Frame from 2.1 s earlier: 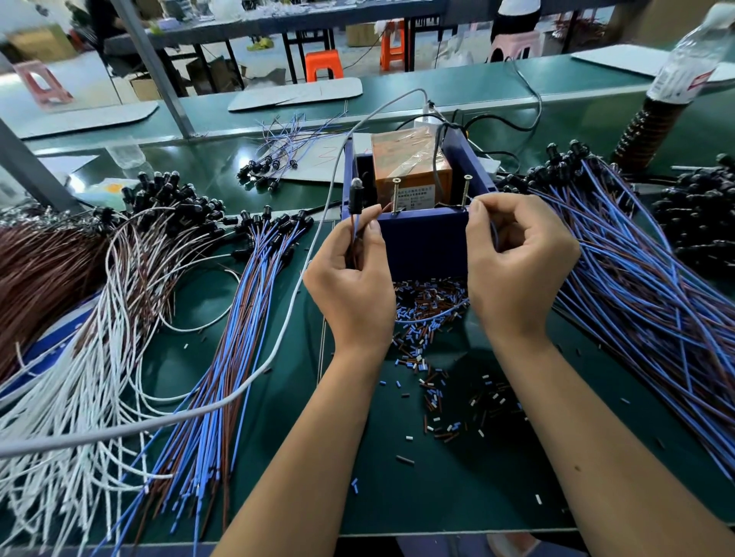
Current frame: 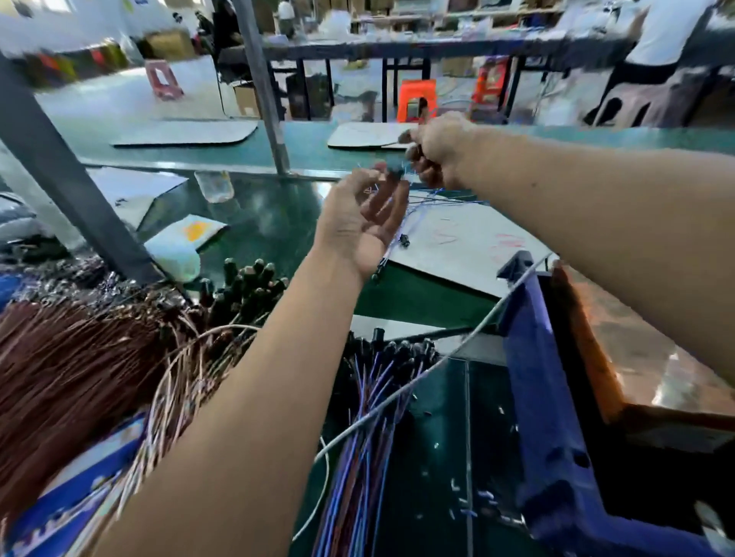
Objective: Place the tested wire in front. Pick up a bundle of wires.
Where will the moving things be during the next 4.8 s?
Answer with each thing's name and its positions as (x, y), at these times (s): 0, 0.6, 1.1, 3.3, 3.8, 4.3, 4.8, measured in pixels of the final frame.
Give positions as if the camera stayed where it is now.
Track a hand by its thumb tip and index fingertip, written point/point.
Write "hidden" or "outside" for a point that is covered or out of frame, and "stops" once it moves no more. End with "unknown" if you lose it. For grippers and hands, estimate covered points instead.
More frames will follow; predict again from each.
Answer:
blue and brown wire with bulb: (396, 175) (397, 207) hidden hidden hidden hidden hidden
left hand: (386, 182)/(386, 175) (397, 228)/(390, 227) (419, 331)/(405, 336) unknown
right hand: (417, 136)/(409, 144) (409, 185)/(422, 189) (403, 288)/(394, 289) outside outside outside outside

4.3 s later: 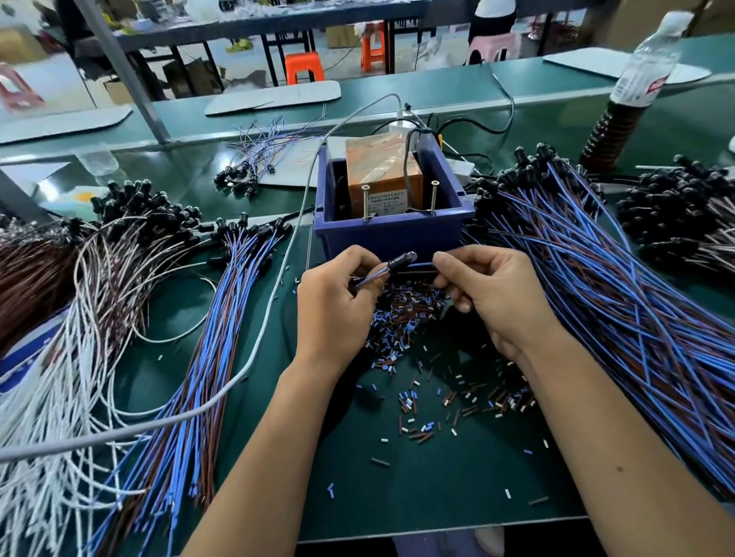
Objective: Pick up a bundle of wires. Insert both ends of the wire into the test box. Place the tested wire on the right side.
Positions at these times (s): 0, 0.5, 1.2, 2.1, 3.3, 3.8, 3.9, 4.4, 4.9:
blue and brown wire with bulb: (381, 272) (377, 270) (376, 273) (380, 275) (332, 268) (323, 269) (322, 269) (467, 181) (697, 105)
left hand: (380, 271)/(380, 278) (373, 269)/(371, 281) (371, 276)/(374, 284) (381, 273)/(388, 278) (341, 250)/(351, 217) (331, 256)/(349, 227) (330, 257)/(350, 227) (480, 188)/(511, 185) (589, 23)/(647, 66)
right hand: (435, 259)/(435, 268) (448, 263)/(447, 255) (449, 242)/(439, 262) (416, 257)/(411, 254) (459, 222)/(451, 202) (463, 220)/(449, 203) (463, 219)/(449, 203) (615, 201)/(624, 169) outside

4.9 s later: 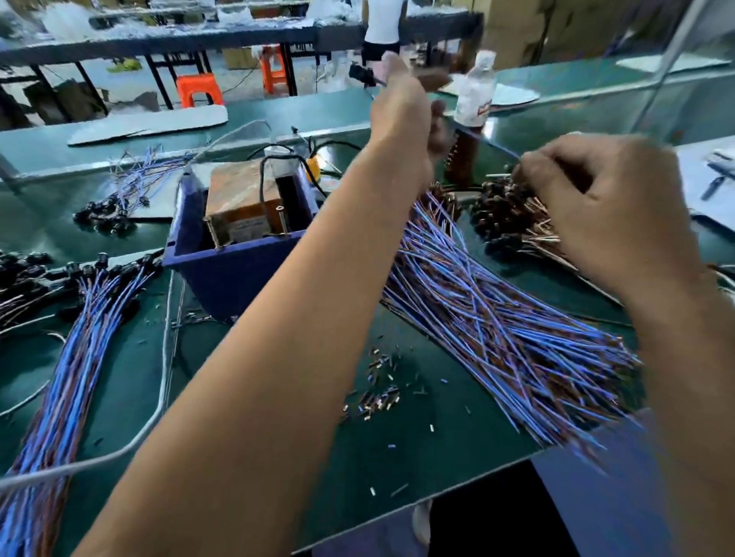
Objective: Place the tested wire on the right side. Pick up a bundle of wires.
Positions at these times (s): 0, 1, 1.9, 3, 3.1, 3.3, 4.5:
blue and brown wire with bulb: hidden hidden (106, 339) (157, 235) (177, 238) (233, 291) (231, 309)
left hand: (386, 65)/(441, 100) (92, 331)/(65, 351) (140, 303)/(122, 294) unknown
right hand: (528, 154)/(524, 177) (125, 386)/(170, 393) (67, 362)/(105, 383) (246, 270)/(237, 308) (288, 269)/(278, 300) (298, 269)/(295, 294) (297, 281)/(297, 280)

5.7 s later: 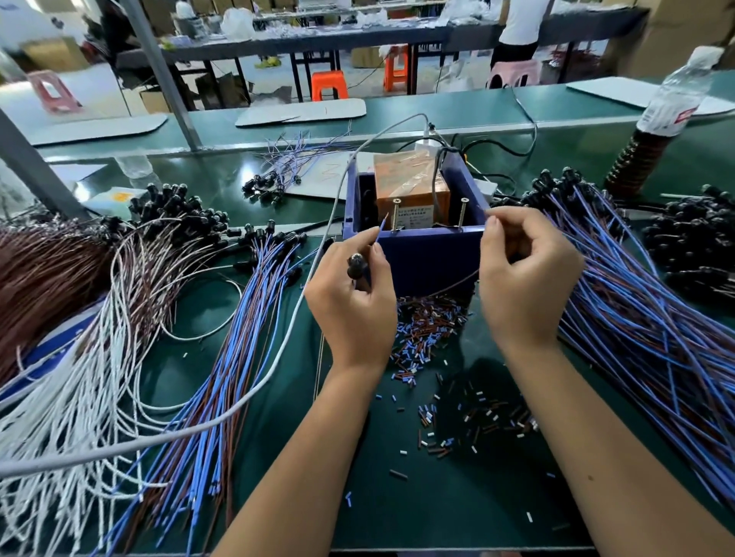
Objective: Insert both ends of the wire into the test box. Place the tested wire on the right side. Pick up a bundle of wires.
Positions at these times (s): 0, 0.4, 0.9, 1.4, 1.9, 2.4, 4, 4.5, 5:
blue and brown wire with bulb: (359, 273) (367, 278) (343, 268) (690, 216) (642, 276) hidden hidden hidden hidden
blue and brown wire with bulb: hidden hidden hidden hidden hidden hidden (279, 266) (272, 197) (436, 271)
left hand: (369, 245)/(373, 232) (375, 244)/(382, 233) (369, 238)/(385, 228) (731, 69)/outside (601, 183)/(598, 213) (519, 311)/(515, 337) (286, 221)/(284, 229) unknown
right hand: (500, 219)/(488, 218) (487, 233)/(476, 226) (520, 237)/(516, 220) (722, 195)/outside (711, 305)/(727, 315) (601, 278)/(609, 296) (272, 288)/(279, 297) (283, 231)/(268, 255) (449, 274)/(447, 294)

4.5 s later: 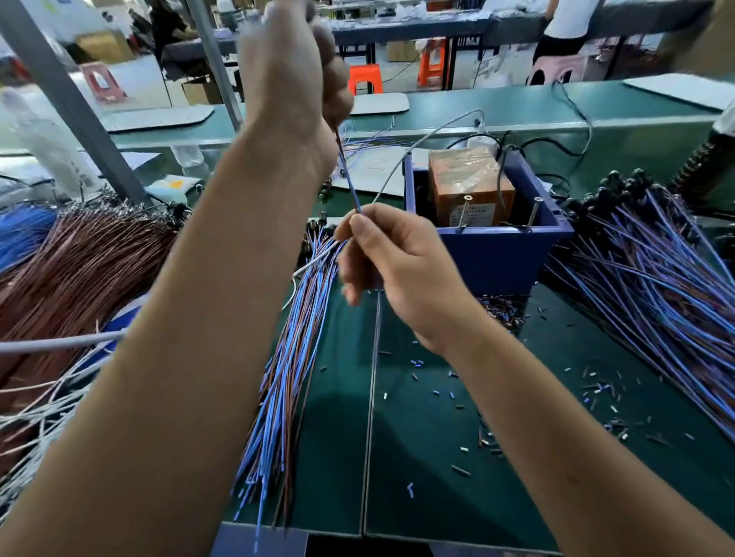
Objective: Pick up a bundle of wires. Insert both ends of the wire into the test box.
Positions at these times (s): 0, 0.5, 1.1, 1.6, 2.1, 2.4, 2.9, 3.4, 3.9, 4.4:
blue and brown wire with bulb: (350, 189) (509, 271) (485, 274) (497, 282) (499, 270) (503, 269) (460, 247) (461, 260) (411, 260) (418, 256)
right hand: (357, 224)/(343, 246) (515, 275)/(511, 295) (515, 277)/(509, 291) (530, 270)/(521, 288) (510, 271)/(503, 274) (517, 270)/(511, 270) (527, 265)/(515, 266) (561, 247)/(549, 249) (562, 227)/(550, 224) (554, 235)/(541, 230)

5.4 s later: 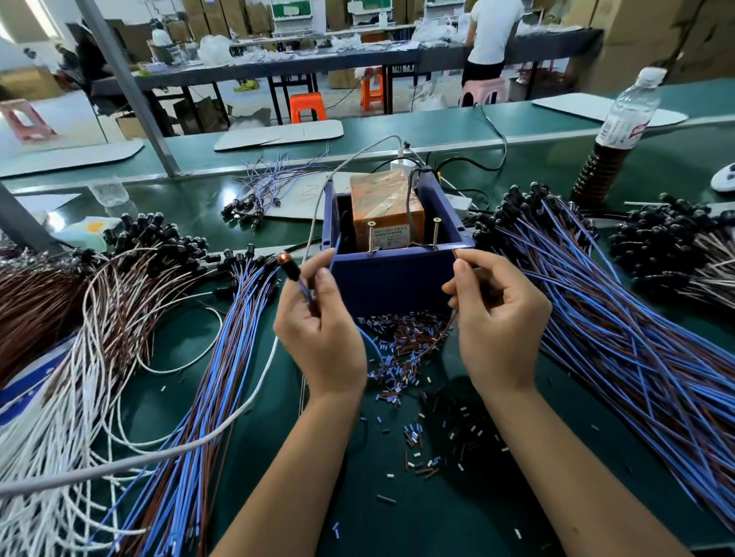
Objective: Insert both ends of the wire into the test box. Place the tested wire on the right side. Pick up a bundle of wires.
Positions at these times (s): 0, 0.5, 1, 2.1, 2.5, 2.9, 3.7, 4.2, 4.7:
blue and brown wire with bulb: (307, 293) (583, 261) (700, 305) (604, 287) hidden hidden hidden hidden hidden
blue and brown wire with bulb: hidden hidden hidden hidden hidden hidden (251, 317) (263, 284) (406, 274)
left hand: (318, 275)/(331, 256) (531, 182)/(569, 188) (589, 186)/(644, 199) (564, 201)/(552, 227) (465, 330)/(456, 347) (249, 294)/(243, 307) (236, 281)/(234, 278) (224, 146)/(237, 159) (336, 154)/(356, 180)
right hand: (466, 260)/(456, 254) (717, 196)/(722, 179) outside (674, 313)/(661, 300) (500, 338)/(490, 341) (276, 381)/(283, 391) (252, 338)/(253, 349) (256, 277)/(238, 313) (451, 276)/(449, 280)

